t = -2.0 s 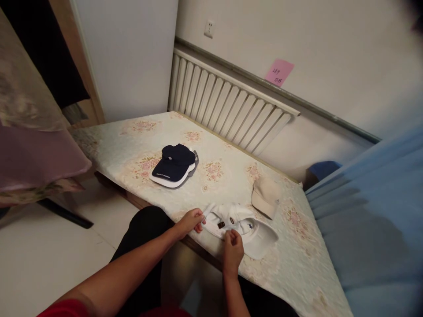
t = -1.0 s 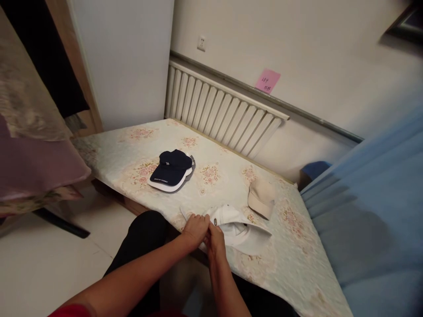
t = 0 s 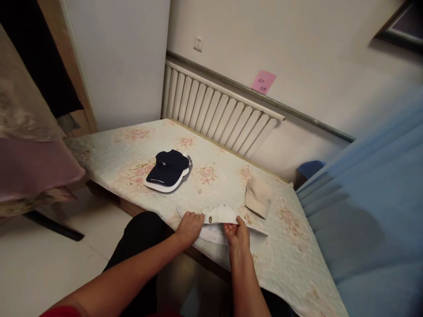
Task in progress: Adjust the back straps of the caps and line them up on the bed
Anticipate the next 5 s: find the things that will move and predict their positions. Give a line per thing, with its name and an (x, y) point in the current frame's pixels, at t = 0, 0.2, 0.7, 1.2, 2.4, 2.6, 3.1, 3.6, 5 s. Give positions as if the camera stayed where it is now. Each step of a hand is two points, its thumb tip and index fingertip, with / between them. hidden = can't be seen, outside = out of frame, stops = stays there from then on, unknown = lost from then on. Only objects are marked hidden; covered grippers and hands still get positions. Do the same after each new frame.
white baseball cap: (223, 223) (224, 223) (233, 227) stops
left hand: (200, 221)/(202, 220) (201, 221)/(202, 221) (205, 227)/(205, 223) (178, 212)/(175, 208) (205, 233)/(206, 225) (205, 226)/(203, 226) (204, 223)/(201, 228) (207, 225)/(205, 224) (207, 226)/(207, 223)
right hand: (235, 216)/(236, 215) (235, 215)/(235, 214) (209, 218)/(212, 222) (210, 217)/(214, 222) (211, 219)/(213, 224) (211, 220)/(212, 224) (213, 219)/(211, 223) (212, 218)/(211, 222) (211, 224)/(208, 217)

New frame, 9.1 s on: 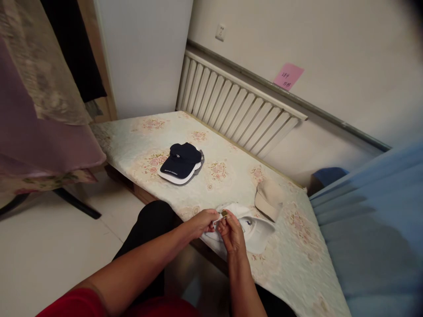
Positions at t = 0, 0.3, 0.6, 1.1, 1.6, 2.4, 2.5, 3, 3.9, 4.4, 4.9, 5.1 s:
left hand: (222, 217)/(220, 219) (222, 217)/(220, 219) (222, 217)/(220, 218) (221, 221)/(219, 217) (221, 219)/(217, 216) (219, 221)/(217, 216) (217, 222)/(218, 215) (222, 219)/(221, 214) (221, 222)/(219, 219) (218, 220)/(219, 216) (217, 227)/(212, 212) (220, 227)/(216, 220)
right hand: (227, 215)/(225, 211) (227, 215)/(224, 212) (225, 216)/(222, 212) (224, 216)/(222, 214) (222, 217)/(221, 215) (222, 218)/(223, 222) (221, 218)/(222, 220) (224, 217)/(223, 215) (232, 205)/(232, 214) (228, 214)/(226, 223) (225, 212)/(225, 213) (233, 211)/(232, 209)

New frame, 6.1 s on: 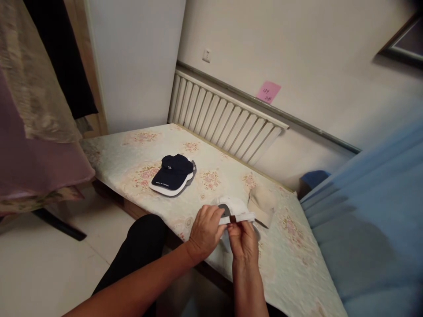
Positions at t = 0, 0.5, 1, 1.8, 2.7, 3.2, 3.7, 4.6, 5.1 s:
white baseball cap: (233, 217) (230, 218) (228, 218) (229, 219) (230, 223) (231, 222) (235, 218) (226, 244) (228, 233)
left hand: (223, 224)/(225, 211) (225, 226)/(231, 223) (226, 227)/(231, 222) (229, 226)/(230, 222) (230, 230)/(229, 213) (219, 231)/(222, 210) (217, 224)/(218, 204) (197, 225)/(198, 228) (213, 217)/(216, 219)
right hand: (237, 215)/(240, 210) (236, 216)/(239, 214) (236, 217)/(238, 212) (239, 215)/(240, 211) (239, 216)/(239, 212) (242, 214)/(244, 211) (246, 215)/(250, 213) (209, 243)/(211, 232) (230, 236)/(222, 229)

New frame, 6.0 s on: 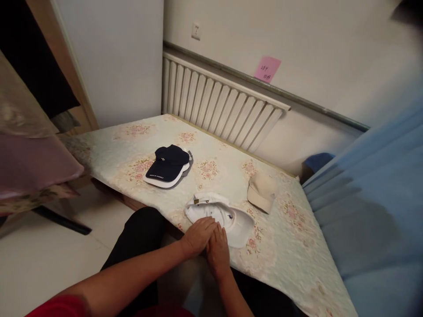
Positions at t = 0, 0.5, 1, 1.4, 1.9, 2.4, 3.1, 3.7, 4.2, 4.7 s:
white baseball cap: (221, 219) (221, 219) (221, 219) (221, 219) (221, 219) (221, 219) (221, 219) (219, 220) (221, 208) (223, 202)
left hand: (211, 235)/(218, 227) (197, 239)/(206, 224) (195, 238)/(201, 223) (195, 238)/(201, 223) (195, 233)/(203, 225) (191, 231)/(199, 221) (205, 203)/(210, 197) (196, 201)/(198, 199) (192, 198)/(193, 196) (191, 207)/(191, 209)
right hand: (209, 240)/(208, 225) (212, 248)/(216, 231) (201, 246)/(203, 229) (209, 246)/(210, 229) (207, 242)/(206, 225) (208, 242)/(208, 226) (206, 243)/(207, 224) (235, 240)/(239, 238) (239, 220)/(240, 226) (244, 204)/(242, 211)

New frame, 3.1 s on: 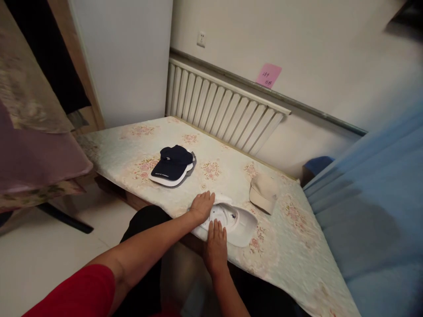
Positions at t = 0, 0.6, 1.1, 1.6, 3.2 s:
white baseball cap: (226, 221) (223, 219) (224, 207) (226, 201) (209, 205)
left hand: (209, 201)/(213, 196) (200, 198)/(202, 198) (196, 196)/(198, 194) (195, 205)/(194, 207) (195, 211)/(201, 204)
right hand: (210, 241)/(211, 222) (239, 238)/(242, 237) (243, 218)/(244, 224) (248, 202)/(247, 209) (210, 226)/(209, 210)

